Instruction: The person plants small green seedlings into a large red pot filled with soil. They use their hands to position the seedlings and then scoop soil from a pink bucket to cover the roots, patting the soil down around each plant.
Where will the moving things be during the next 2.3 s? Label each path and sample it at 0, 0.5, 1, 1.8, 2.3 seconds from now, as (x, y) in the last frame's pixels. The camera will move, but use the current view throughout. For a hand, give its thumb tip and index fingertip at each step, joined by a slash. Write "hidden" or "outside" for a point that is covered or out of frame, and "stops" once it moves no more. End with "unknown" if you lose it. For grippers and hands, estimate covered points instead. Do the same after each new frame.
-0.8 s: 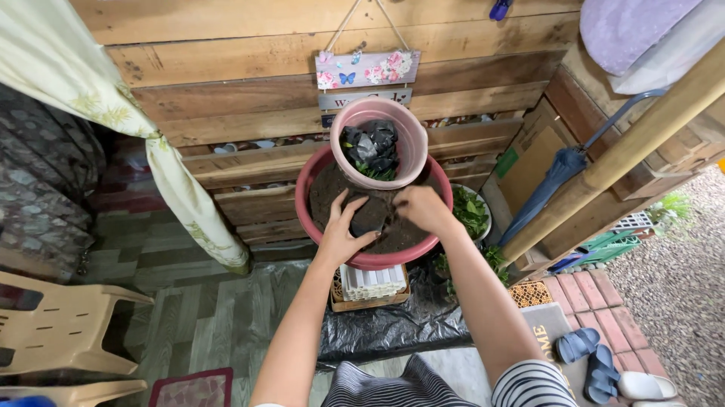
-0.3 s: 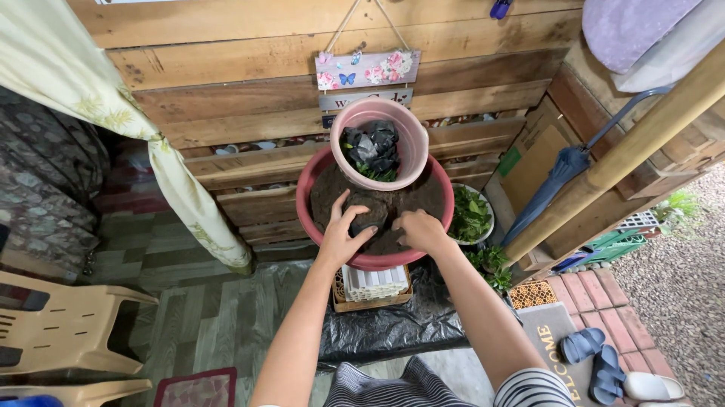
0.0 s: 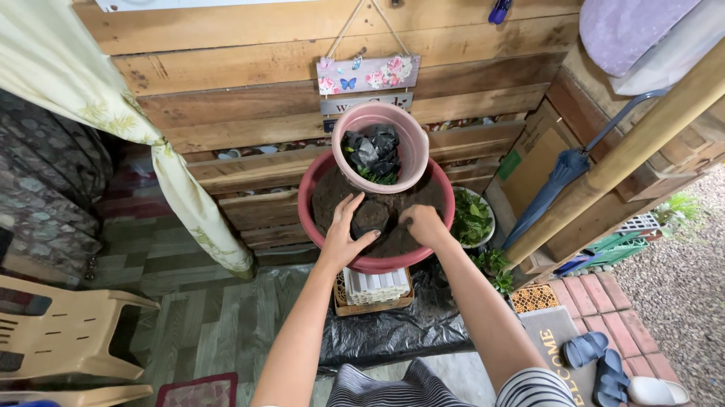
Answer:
left hand: (377, 236)/(362, 195) (377, 239)/(356, 194) (382, 239)/(372, 207) (333, 198)/(350, 191) (325, 191)/(355, 189)
right hand: (412, 226)/(400, 220) (368, 205)/(358, 196) (407, 215)/(391, 198) (398, 200)/(389, 191) (385, 194)/(367, 197)

